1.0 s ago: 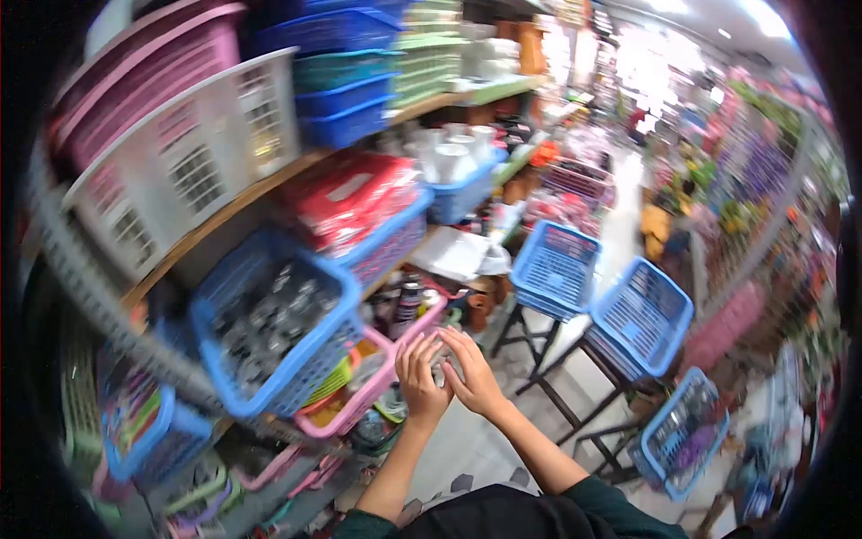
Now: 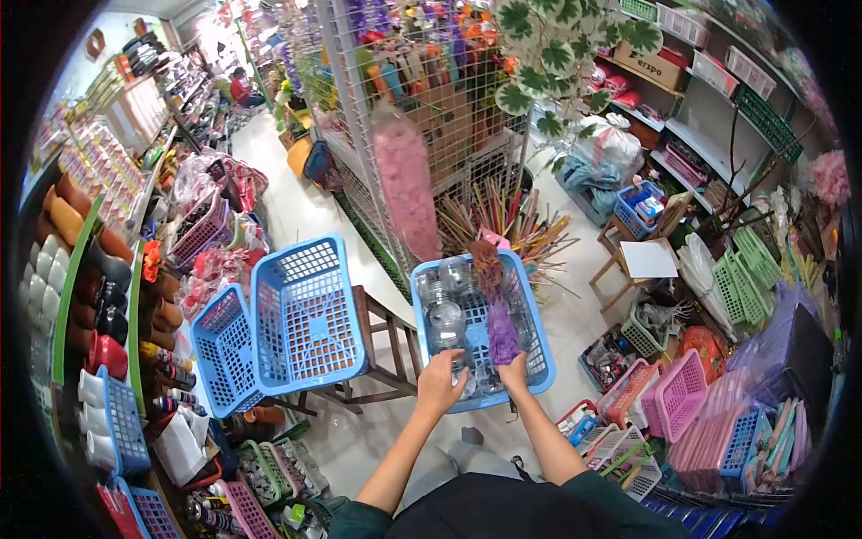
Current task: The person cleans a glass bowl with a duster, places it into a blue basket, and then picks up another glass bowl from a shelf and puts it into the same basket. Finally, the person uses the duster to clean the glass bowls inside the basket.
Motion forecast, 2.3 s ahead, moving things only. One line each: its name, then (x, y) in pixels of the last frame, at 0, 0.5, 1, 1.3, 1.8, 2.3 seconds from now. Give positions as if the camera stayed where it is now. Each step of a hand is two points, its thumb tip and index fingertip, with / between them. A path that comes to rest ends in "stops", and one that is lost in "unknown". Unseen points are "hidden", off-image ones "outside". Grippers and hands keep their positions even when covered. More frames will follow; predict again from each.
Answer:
purple and brown feather duster: (497, 310) (555, 309) (556, 334) (546, 331) (557, 344) (529, 361)
small clear glass bowl: (457, 367) (508, 342) (504, 336) (486, 343) (486, 341) (464, 341)
left hand: (467, 369)/(460, 352) (519, 347)/(516, 325) (513, 341)/(500, 326) (492, 338)/(487, 333) (497, 357)/(490, 324) (451, 321)/(480, 316)
right hand: (496, 357)/(515, 347) (558, 375)/(570, 362) (569, 398)/(582, 383) (571, 392)/(581, 376) (579, 408)/(591, 390) (591, 407)/(596, 384)

